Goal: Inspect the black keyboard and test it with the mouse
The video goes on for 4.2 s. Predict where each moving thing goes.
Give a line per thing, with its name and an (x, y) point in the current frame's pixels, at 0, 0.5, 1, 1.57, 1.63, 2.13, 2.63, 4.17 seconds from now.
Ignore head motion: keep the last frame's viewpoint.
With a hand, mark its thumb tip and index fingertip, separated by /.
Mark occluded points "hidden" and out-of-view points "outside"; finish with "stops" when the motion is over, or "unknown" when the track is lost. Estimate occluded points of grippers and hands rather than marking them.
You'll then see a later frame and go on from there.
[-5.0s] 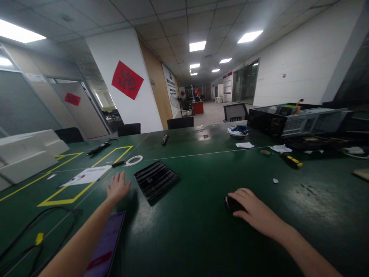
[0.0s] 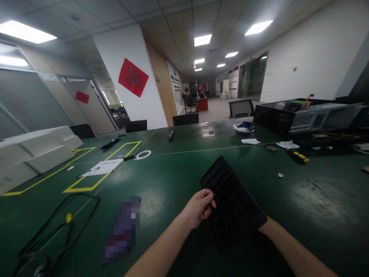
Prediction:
black keyboard: hidden (232, 201) (231, 201) (232, 201) (232, 201) (232, 201) (217, 189) (145, 175)
left hand: (215, 194)/(211, 198) (215, 197)/(212, 201) (213, 197)/(214, 198) (212, 200)/(216, 197) (212, 200)/(216, 197) (207, 194)/(207, 192) (203, 191)/(200, 184) (120, 194)/(119, 194)

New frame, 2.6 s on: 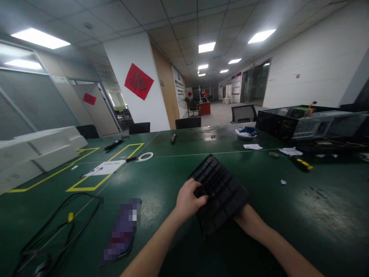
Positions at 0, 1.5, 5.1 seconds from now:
black keyboard: (218, 194) (147, 176) (235, 205)
left hand: (204, 195)/(201, 187) (121, 194)/(120, 194) (218, 197)/(214, 202)
right hand: (226, 210)/(220, 199) (260, 187)/(265, 180) (234, 195)/(228, 199)

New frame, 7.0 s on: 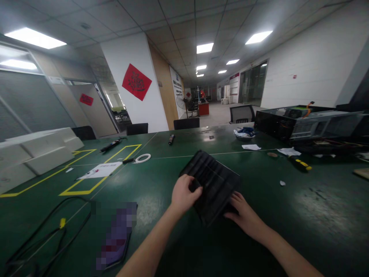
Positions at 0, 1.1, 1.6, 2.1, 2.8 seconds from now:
black keyboard: (210, 185) (151, 175) stops
black computer mouse: (232, 208) (261, 186) stops
right hand: (225, 214)/(219, 199) (259, 189)/(261, 180) (262, 188)/(270, 180) (261, 189)/(268, 182) (262, 191)/(265, 184)

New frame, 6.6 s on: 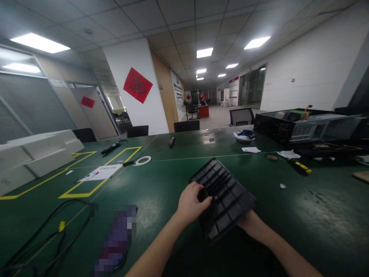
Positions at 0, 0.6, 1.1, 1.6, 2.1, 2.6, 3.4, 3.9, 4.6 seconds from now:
black keyboard: (222, 199) (152, 179) (153, 179) (153, 179) (153, 179) (153, 179) (219, 208) (222, 214) (223, 214)
black computer mouse: hidden (224, 214) (246, 190) (289, 203) (267, 193) (219, 204) hidden hidden hidden
left hand: (209, 197)/(205, 191) (156, 179)/(150, 183) (111, 202)/(118, 188) (113, 203)/(110, 206) unknown

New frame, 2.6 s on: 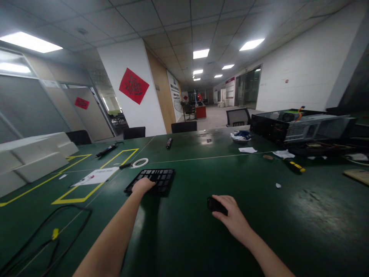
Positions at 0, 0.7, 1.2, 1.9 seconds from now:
black keyboard: (151, 181) (217, 209) (221, 215) (221, 215)
left hand: (155, 183)/(151, 185) (209, 213)/(206, 199) (196, 206)/(195, 201) (202, 210)/(202, 206)

